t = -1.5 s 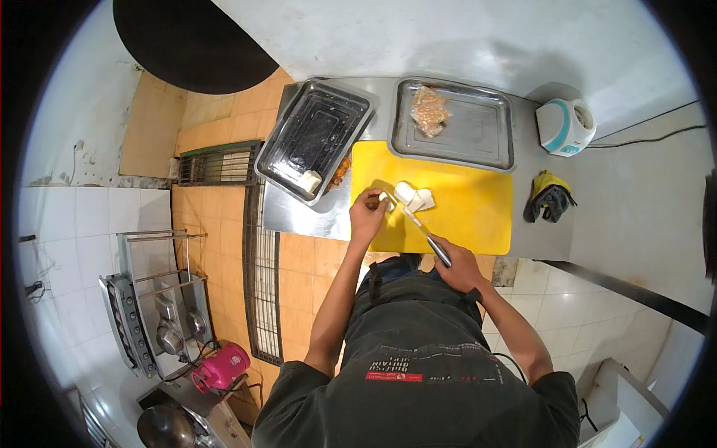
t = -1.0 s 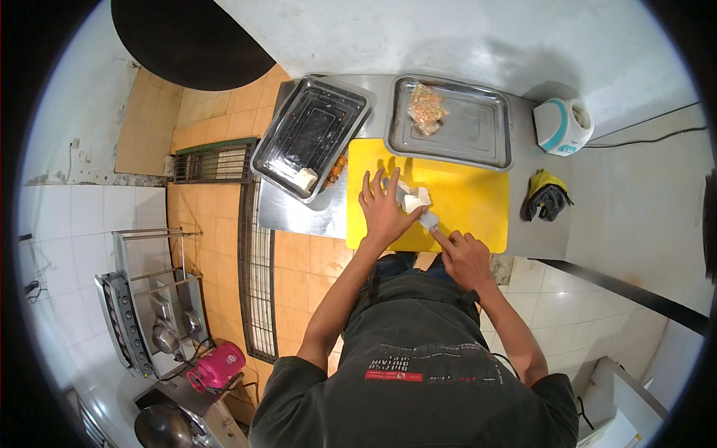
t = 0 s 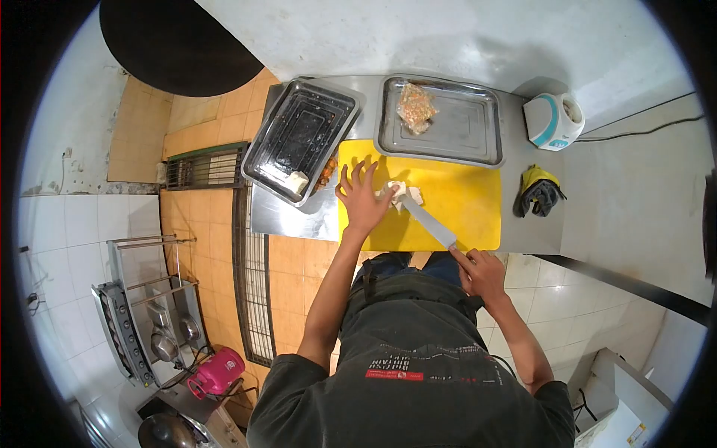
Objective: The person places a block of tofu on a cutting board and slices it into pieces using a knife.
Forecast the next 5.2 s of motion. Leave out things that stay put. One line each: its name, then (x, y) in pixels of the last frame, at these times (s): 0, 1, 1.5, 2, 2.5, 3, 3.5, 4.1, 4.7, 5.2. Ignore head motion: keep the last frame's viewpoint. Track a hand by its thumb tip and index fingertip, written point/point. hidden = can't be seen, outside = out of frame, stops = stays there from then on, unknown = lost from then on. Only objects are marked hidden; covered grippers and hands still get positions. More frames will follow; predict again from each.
kitchen knife: (443, 234) (406, 205) (409, 208) (401, 214) (401, 215) (400, 220) (397, 220) (398, 223) (393, 219) (386, 216)
left hand: (397, 191)/(374, 164) (381, 213)/(369, 192) (383, 211)/(374, 189) (382, 208)/(374, 190) (371, 204)/(363, 188) (371, 214)/(367, 196) stops
right hand: (462, 266)/(452, 247) (415, 235)/(414, 212) (416, 236)/(416, 213) (411, 240)/(409, 217) (412, 241)/(409, 218) (410, 245)/(409, 221) (409, 244)/(406, 221) (410, 249)/(407, 225) (405, 245)/(402, 220) (399, 243)/(394, 216)

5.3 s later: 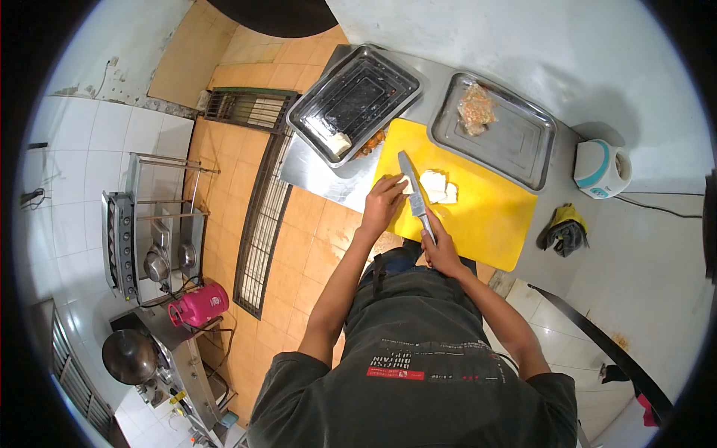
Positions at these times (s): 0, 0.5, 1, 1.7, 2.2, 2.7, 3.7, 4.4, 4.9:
kitchen knife: (417, 204) (401, 205) (407, 203) (418, 205) (418, 206) (422, 207) (446, 200) stops
left hand: (405, 196)/(406, 181) (387, 174)/(386, 167) (397, 172)/(400, 167) (407, 172)/(415, 172) (398, 169)/(413, 168) (413, 181)/(416, 168) (417, 191)/(411, 171) (403, 196)/(409, 176) (411, 199)/(412, 193)
right hand: (422, 235)/(425, 209) (417, 237)/(411, 215) (420, 237)/(415, 215) (427, 237)/(423, 215) (424, 236)/(424, 211) (426, 237)/(427, 213) (451, 232)/(453, 204) (450, 227)/(451, 199) (458, 226)/(455, 198)

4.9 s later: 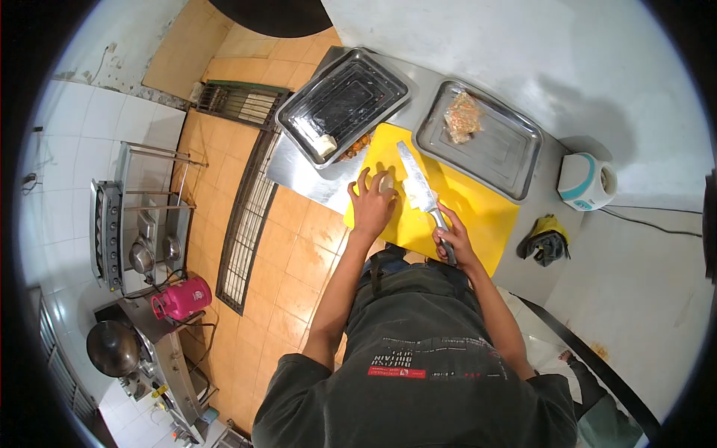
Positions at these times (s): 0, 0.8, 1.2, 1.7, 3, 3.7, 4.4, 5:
kitchen knife: (427, 200) (435, 204) (438, 202) (439, 202) (443, 203) (451, 203) (442, 221) (428, 211)
white tofu slice: (415, 188) (415, 188) (415, 187) (416, 187) (414, 186) (412, 183) (404, 185) (385, 186)
left hand: (392, 203)/(394, 197) (400, 194)/(396, 189) (408, 186)/(408, 180) (408, 185)/(411, 184) (410, 203)/(410, 188) (416, 198)/(417, 188) (409, 188)/(400, 179) (392, 191)/(380, 179)
right hand: (437, 232)/(436, 205) (442, 232)/(442, 204) (443, 232)/(445, 204) (444, 231)/(446, 204) (453, 232)/(450, 205) (459, 236)/(458, 209) (446, 250)/(448, 226) (434, 240)/(434, 218)

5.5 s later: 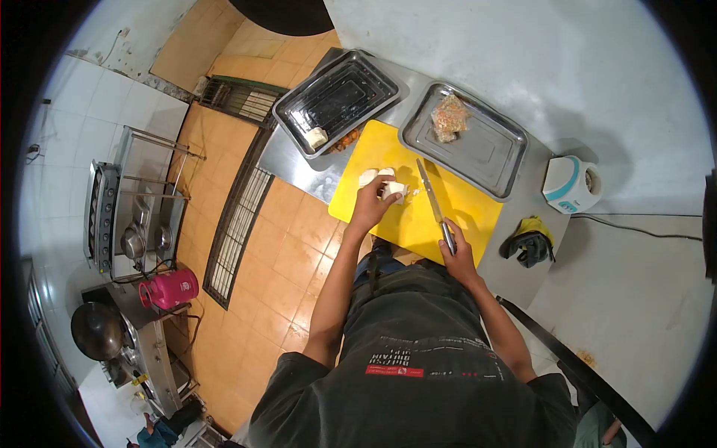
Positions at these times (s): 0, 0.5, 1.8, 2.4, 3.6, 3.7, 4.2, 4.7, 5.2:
kitchen knife: (436, 209) (448, 210) (438, 230) (442, 234) (440, 233) (440, 235) (439, 231) (442, 237) (450, 251)
white tofu slab: (395, 190) (430, 214) (421, 199) (430, 205) stops
left hand: (397, 196)/(390, 178) (431, 221)/(432, 205) (420, 235)/(428, 207) stops
right hand: (440, 243)/(444, 220) (452, 244)/(458, 221) (437, 260)/(444, 238) (443, 268)/(446, 244) (440, 266)/(444, 242) (440, 267)/(444, 243) (440, 264)/(443, 241) (443, 271)/(446, 245) (452, 288)/(455, 261)

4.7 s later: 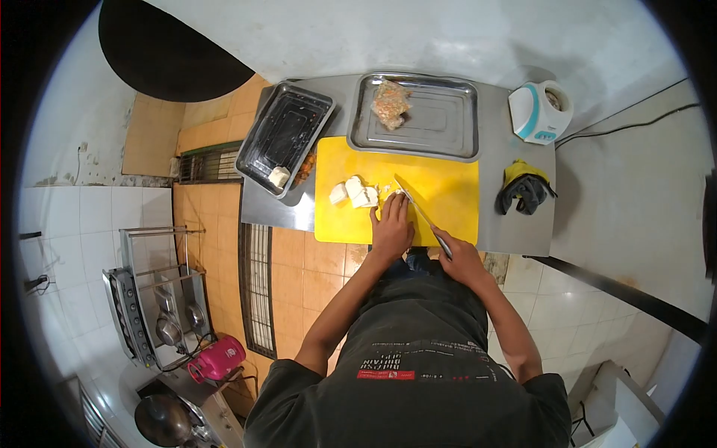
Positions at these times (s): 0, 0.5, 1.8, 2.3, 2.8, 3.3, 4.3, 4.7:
kitchen knife: (427, 220) (438, 230) (441, 233) (447, 237) (427, 223) (426, 225) (438, 235) (439, 231)
right hand: (441, 252)/(434, 226) (454, 267)/(447, 238) (456, 266)/(449, 238) (468, 273)/(459, 247) (441, 254)/(435, 230) (438, 256)/(432, 233) (453, 270)/(447, 246) (453, 262)/(446, 239)

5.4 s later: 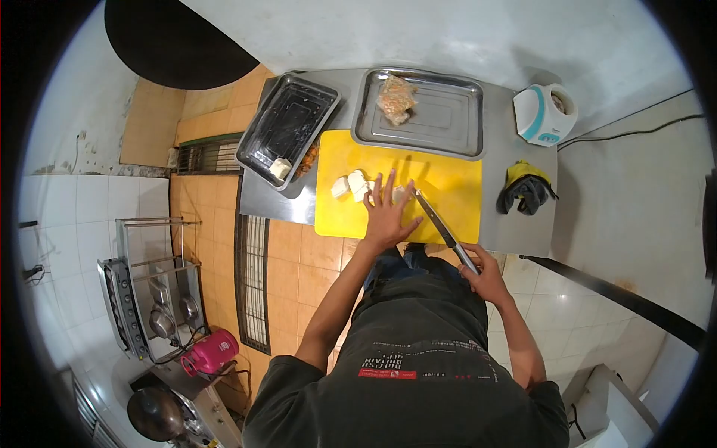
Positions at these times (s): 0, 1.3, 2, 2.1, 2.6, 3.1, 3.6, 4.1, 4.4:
kitchen knife: (447, 235) (436, 223) (436, 217) (433, 214) (416, 202) (445, 203) (431, 207) (427, 210) (428, 217)
left hand: (422, 217)/(413, 182) (424, 225)/(418, 192) (394, 202)/(397, 199) (393, 200)/(396, 194) (396, 209)/(398, 198) (396, 208)/(398, 197) (396, 211)/(398, 199) (399, 215)/(401, 197) (400, 216)/(403, 195)
right hand: (462, 265)/(462, 242) (450, 254)/(449, 234) (446, 246)/(446, 237) (441, 244)/(441, 234) (424, 231)/(425, 220) (447, 236)/(447, 226) (437, 237)/(438, 228) (438, 240)/(438, 219) (441, 248)/(437, 223)

